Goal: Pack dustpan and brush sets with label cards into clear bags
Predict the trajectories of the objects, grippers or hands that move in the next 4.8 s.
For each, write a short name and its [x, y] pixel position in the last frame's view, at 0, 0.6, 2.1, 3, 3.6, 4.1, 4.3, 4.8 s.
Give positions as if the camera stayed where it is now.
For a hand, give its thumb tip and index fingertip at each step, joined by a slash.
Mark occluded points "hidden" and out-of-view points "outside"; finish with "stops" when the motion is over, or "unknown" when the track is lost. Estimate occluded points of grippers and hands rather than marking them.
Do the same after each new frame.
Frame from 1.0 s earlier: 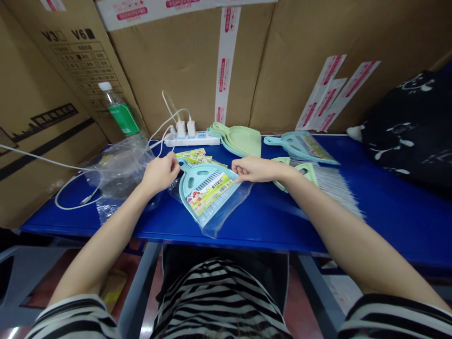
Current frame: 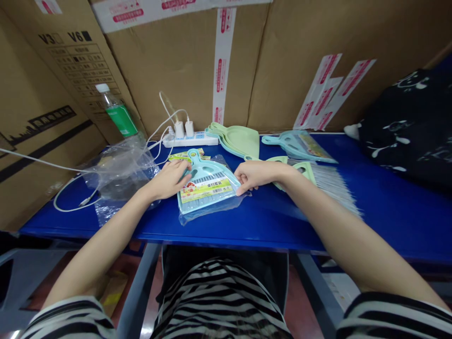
left hand: [190, 175]/[190, 175] [202, 211]/[208, 192] [196, 199]/[192, 204] [192, 209]/[195, 205] [194, 191]/[192, 201] [195, 191]/[192, 196] [194, 191]/[191, 193] [190, 186]/[197, 188]
right hand: [237, 197]/[246, 190] [235, 202]/[249, 192] [234, 198]/[250, 190] [244, 212]/[233, 193] [232, 192]/[237, 195] [231, 189]/[240, 189] [232, 189]/[238, 188] [238, 188]/[238, 187]

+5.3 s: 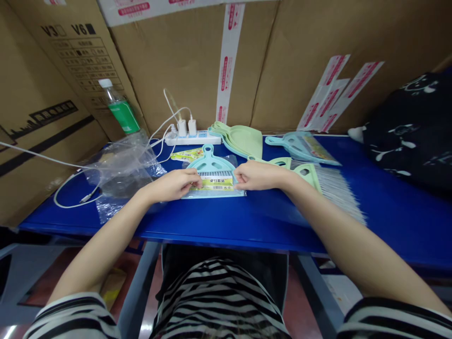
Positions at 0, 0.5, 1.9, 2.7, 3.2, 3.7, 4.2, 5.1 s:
left hand: [189, 183]/[199, 191] [187, 185]/[208, 188] [175, 179]/[186, 188] [184, 185]/[183, 185] stops
right hand: [238, 187]/[245, 186] [239, 183]/[245, 184] [253, 181]/[234, 188] [239, 183]/[240, 187] [238, 187]/[235, 184] [238, 186]/[235, 185] [238, 186]/[236, 187] [240, 186]/[238, 191]

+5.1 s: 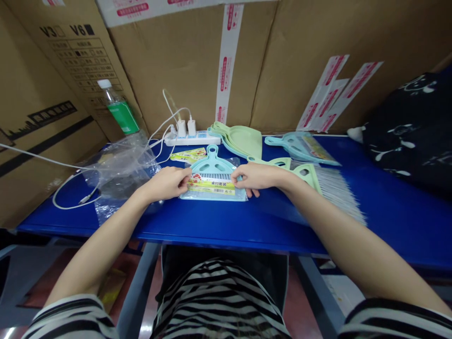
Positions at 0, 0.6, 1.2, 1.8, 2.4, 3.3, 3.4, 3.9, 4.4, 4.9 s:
left hand: [181, 185]/[182, 186] [186, 179]/[184, 181] [192, 184]/[195, 184] [185, 187]/[200, 192] [174, 184]/[186, 191] [184, 187]/[187, 186] [185, 187]/[188, 184] [182, 186]/[189, 182] [193, 185]/[196, 186] [169, 177]/[176, 176]
right hand: [240, 187]/[238, 191] [239, 179]/[236, 187] [226, 188]/[222, 189] [225, 192]/[216, 193] [236, 192]/[245, 196] [242, 191]/[235, 187] [242, 191]/[235, 186] [243, 189]/[236, 187] [231, 182]/[228, 184] [220, 187]/[218, 188]

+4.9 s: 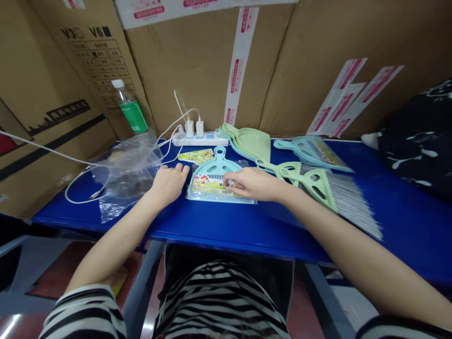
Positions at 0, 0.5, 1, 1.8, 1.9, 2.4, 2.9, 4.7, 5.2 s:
stack of clear plastic bags: [130, 173] [116, 177] [114, 175] [126, 165] [130, 160] [146, 155] [151, 164] stops
left hand: [177, 176]/[183, 175] [148, 174]/[162, 171] [140, 192]/[135, 181] [132, 184]/[147, 175] [138, 177]/[155, 169] [173, 178]/[192, 175] [140, 172]/[141, 175] [134, 172]/[112, 177] [112, 182]/[112, 184]

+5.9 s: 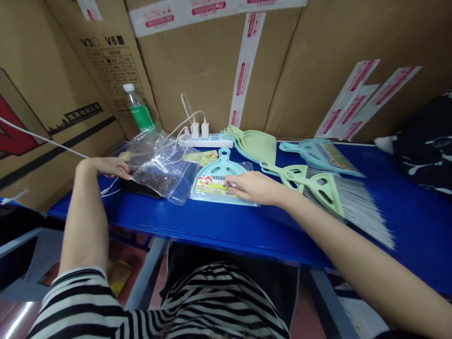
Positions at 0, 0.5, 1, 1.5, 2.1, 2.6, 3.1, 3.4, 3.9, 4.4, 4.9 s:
blue dustpan and brush set in clear bag: [225, 183] [224, 183] [224, 184] [223, 185] [223, 186] [224, 184] [224, 183] [223, 181] [224, 182] [225, 181] [243, 181]
left hand: [136, 182]/[123, 177] [137, 186]/[124, 180] [142, 182]/[122, 184] [143, 169]/[137, 176] [191, 171]/[201, 174] [200, 181]/[214, 184] [201, 188]/[219, 195] [201, 187]/[219, 195] [196, 185]/[209, 194] [199, 177]/[201, 187] [198, 175]/[215, 168]
right hand: [231, 188]/[227, 191] [230, 188]/[227, 192] [229, 189]/[228, 194] [229, 189]/[228, 194] [230, 189]/[227, 192] [233, 188]/[225, 192] [234, 191]/[220, 193] [234, 194]/[222, 196] [250, 189]/[233, 198] [249, 186]/[245, 178] [263, 165]/[253, 154]

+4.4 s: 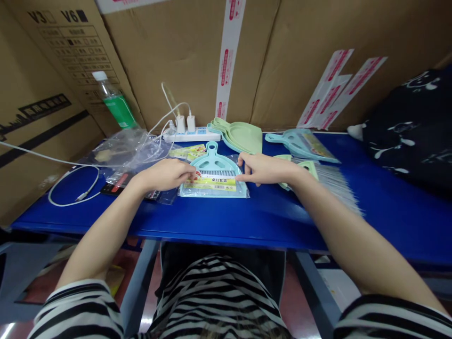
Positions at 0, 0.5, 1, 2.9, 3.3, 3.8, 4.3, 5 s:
blue dustpan and brush set in clear bag: [213, 176] [232, 175] [242, 171] hidden [313, 141] stops
green dustpan: [244, 136] [244, 136] [244, 136] [244, 136] [244, 136] [252, 138] [259, 138] [238, 164]
yellow label card: [191, 153] [191, 153] [191, 153] [211, 162] [214, 163] [214, 163] [214, 163] hidden
left hand: [186, 174]/[190, 184] [186, 172]/[203, 164] [209, 189]/[223, 174] [191, 169]/[196, 167] [209, 172]/[215, 169] [238, 141]/[244, 140] [239, 141]/[240, 146] [207, 175]/[215, 178]
right hand: [237, 180]/[234, 172] [250, 158]/[240, 147] [252, 144]/[243, 138] unknown

